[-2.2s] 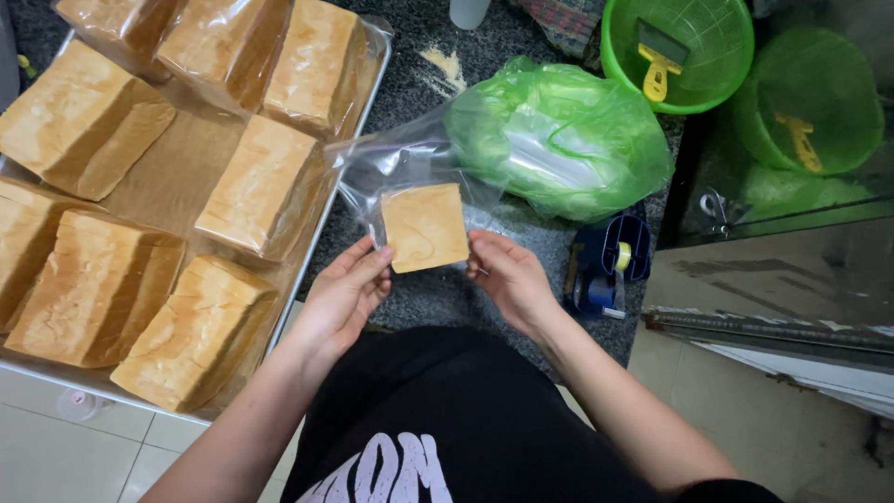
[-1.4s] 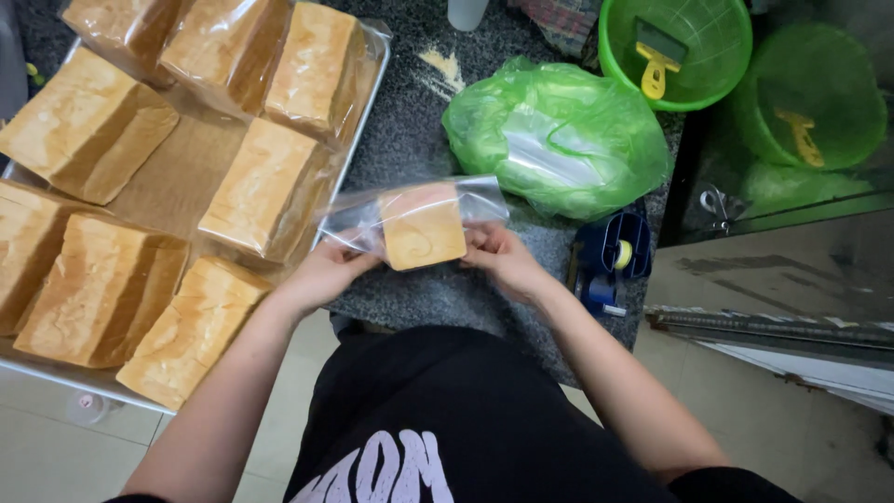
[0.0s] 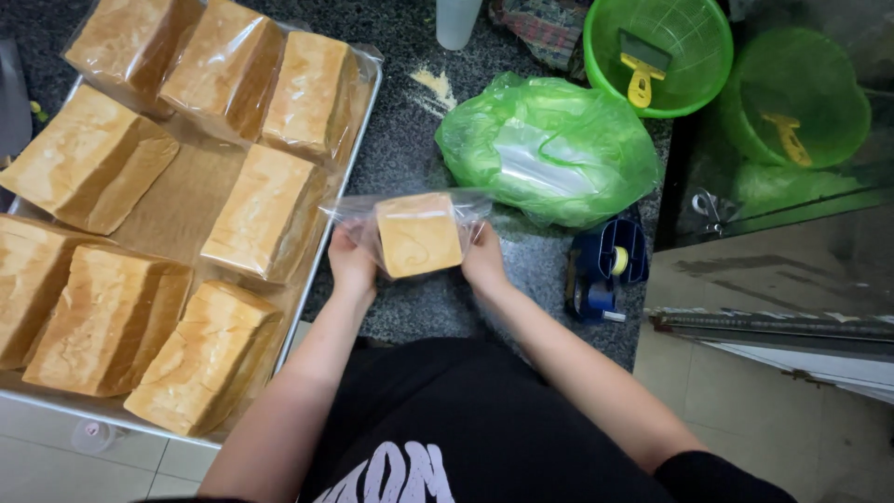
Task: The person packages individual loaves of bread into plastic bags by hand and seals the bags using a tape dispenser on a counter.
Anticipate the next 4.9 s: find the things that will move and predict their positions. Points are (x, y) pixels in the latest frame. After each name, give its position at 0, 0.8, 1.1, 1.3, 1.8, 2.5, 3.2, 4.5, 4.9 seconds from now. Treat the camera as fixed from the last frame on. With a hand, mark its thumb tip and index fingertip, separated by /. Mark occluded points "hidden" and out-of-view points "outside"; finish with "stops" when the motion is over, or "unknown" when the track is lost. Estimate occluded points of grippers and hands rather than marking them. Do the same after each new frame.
bread loaf: (418, 235) (419, 239) (417, 241) (423, 252) (416, 233) (415, 240) (439, 213) (453, 224) (454, 231)
clear plastic bag: (411, 224) (408, 225) (408, 215) (408, 225) (404, 211) (420, 228) (446, 197) (451, 214) (455, 217)
left hand: (374, 225)/(372, 220) (376, 232)/(380, 211) (369, 215)/(418, 219) (384, 251)/(408, 255) (412, 303)/(403, 301) (369, 174)/(366, 193) (472, 286)/(472, 259) (429, 226)/(411, 189) (436, 287)/(442, 233)
right hand: (455, 227)/(457, 227) (465, 216)/(444, 209) (454, 212)/(418, 226) (472, 252)/(457, 261) (473, 270)/(469, 263) (486, 271)/(502, 289) (450, 153)/(455, 141) (476, 242)/(485, 200) (471, 248)/(458, 217)

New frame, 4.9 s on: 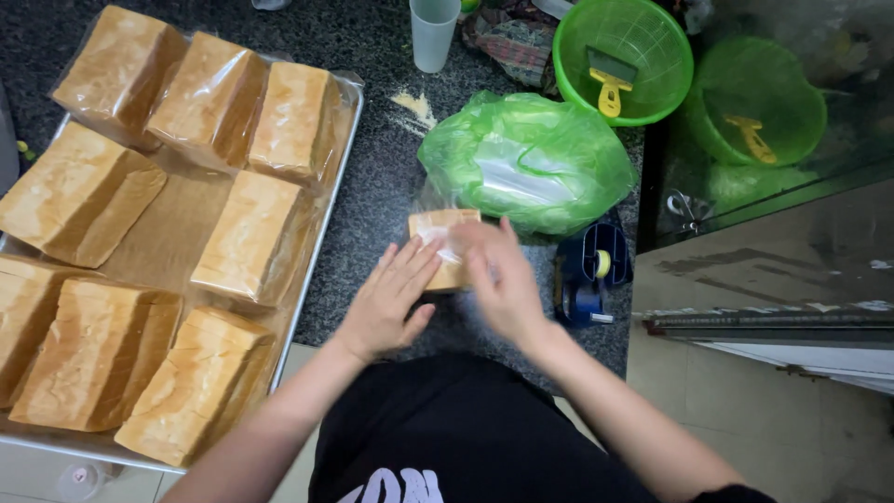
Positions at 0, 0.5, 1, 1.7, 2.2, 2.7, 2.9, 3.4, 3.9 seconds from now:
clear plastic bag: (446, 233) (444, 233) (449, 254) (448, 245) stops
strip of clear tape: hidden hidden hidden hidden hidden (600, 302) (601, 302) (590, 293) (594, 285)
left hand: (431, 303)/(433, 250) (424, 313)/(450, 280) (426, 300)/(452, 272) (430, 293)/(458, 244) (432, 287)/(452, 256) stops
right hand: (463, 262)/(449, 233) (430, 224)/(407, 183) (444, 251)/(429, 237) (555, 291)/(561, 284) (618, 291)/(603, 292) (615, 336)/(606, 339) (601, 331)/(587, 327) (563, 316)/(550, 313) (592, 306)/(576, 320)

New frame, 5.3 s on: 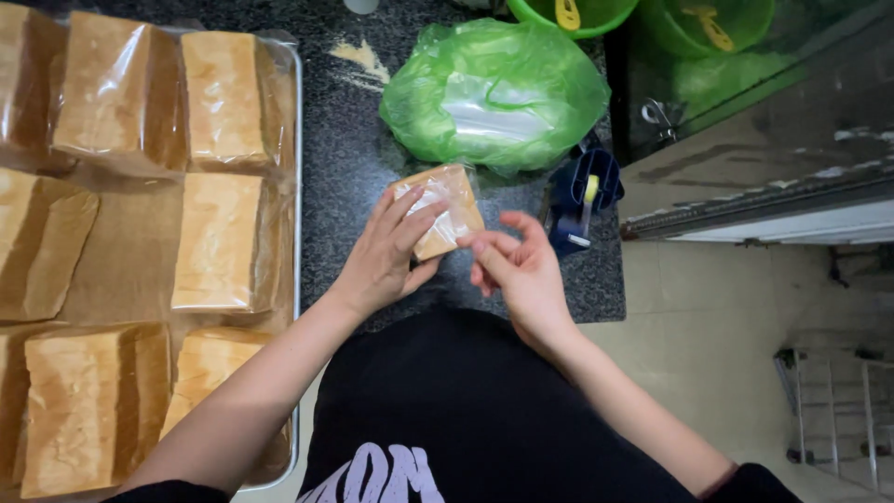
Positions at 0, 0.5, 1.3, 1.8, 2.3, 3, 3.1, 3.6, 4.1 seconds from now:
bread loaf: (439, 211) (437, 201) (356, 212) (47, 273) (99, 249) (109, 251) stops
clear plastic bag: (441, 210) (440, 200) (360, 211) (50, 272) (105, 245) (112, 250) stops
bread loaf: (39, 243) (39, 243) (39, 243) (39, 243) (39, 243) (32, 229) (32, 240) outside (405, 188)
left hand: (436, 260)/(436, 211) (456, 255)/(451, 214) (350, 208)/(253, 131) outside (58, 264)/(49, 274) outside outside outside (395, 253)/(408, 207)
right hand: (481, 241)/(499, 215) (471, 254)/(487, 233) (491, 216)/(489, 202) (342, 201)/(336, 190) (108, 213)/(104, 215) (7, 196)/outside outside (87, 131)/(71, 153) (445, 224)/(429, 219)

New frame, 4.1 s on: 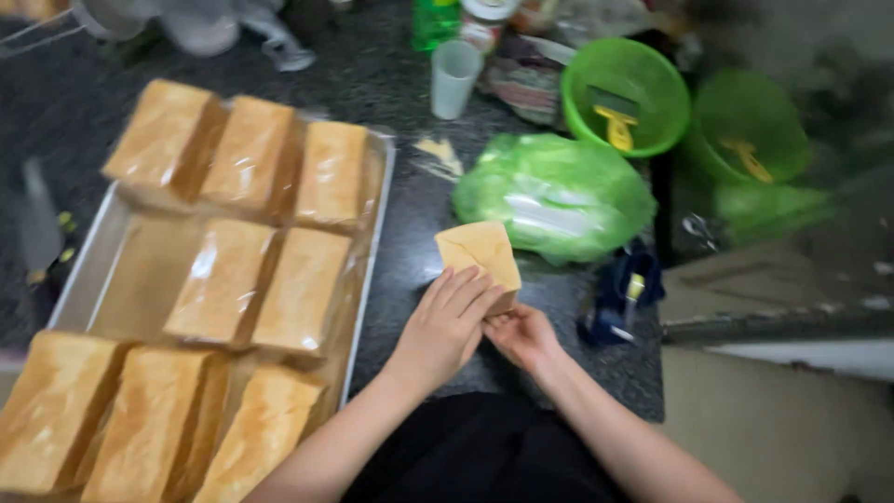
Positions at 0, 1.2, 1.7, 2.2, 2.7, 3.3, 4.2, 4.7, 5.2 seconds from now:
bread loaf: (479, 263) (525, 290) stops
clear plastic bag: hidden (549, 208) (667, 184) (606, 200) (614, 318) (567, 337) (526, 147) (554, 216) (546, 315)
left hand: (476, 324)/(496, 285) (484, 355)/(496, 340) (524, 270)/(501, 227) (567, 259)/(563, 256) (574, 289)/(579, 280) (603, 253)/(609, 244) (444, 229)/(455, 228) (462, 297)/(469, 306) (460, 266)/(470, 268)
right hand: (508, 301)/(493, 293) (538, 210)/(538, 208) (739, 123)/(746, 127) (711, 152)/(729, 140) (602, 286)/(577, 229) (689, 226)/(688, 235) (568, 237)/(551, 238) (557, 293)/(543, 278) (527, 295)/(520, 280)

